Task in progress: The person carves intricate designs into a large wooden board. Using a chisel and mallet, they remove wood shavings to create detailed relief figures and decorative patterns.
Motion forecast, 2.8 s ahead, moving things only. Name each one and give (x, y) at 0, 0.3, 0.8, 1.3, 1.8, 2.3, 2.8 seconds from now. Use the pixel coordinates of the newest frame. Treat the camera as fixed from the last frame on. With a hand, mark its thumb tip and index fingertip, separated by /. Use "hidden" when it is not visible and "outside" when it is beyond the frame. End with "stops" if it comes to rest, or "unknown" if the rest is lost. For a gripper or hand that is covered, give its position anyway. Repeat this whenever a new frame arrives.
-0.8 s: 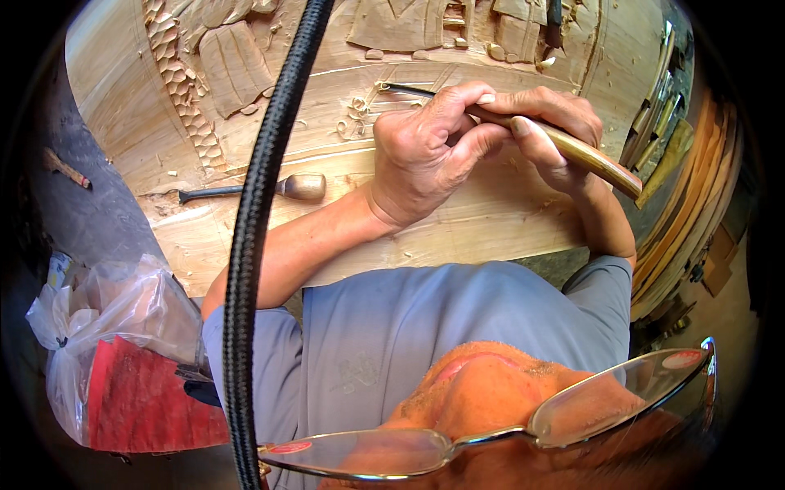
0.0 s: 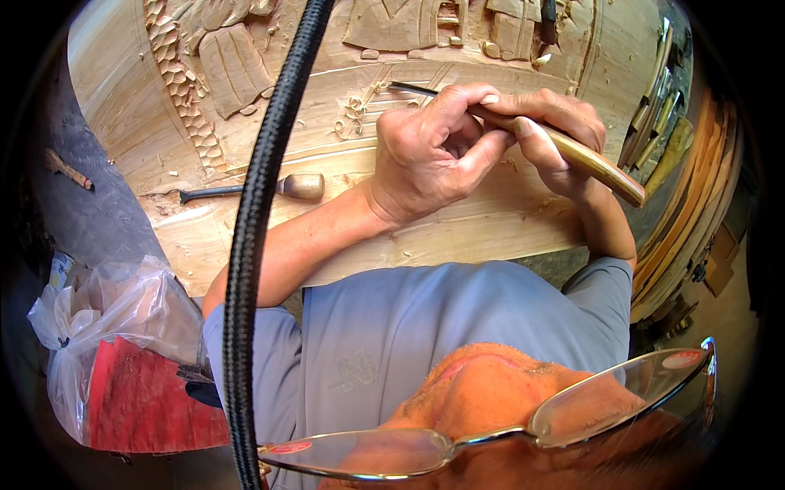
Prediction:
carving chisel with long wooden handle: (546, 134) (539, 124) (565, 142) (566, 132) (555, 134) (542, 133) (538, 130)
right hand: (513, 118)/(491, 104) (504, 117)/(483, 98) (539, 129)/(512, 111) (542, 116)/(513, 95) (526, 113)/(498, 101) (513, 117)/(486, 100) (504, 115)/(484, 98)

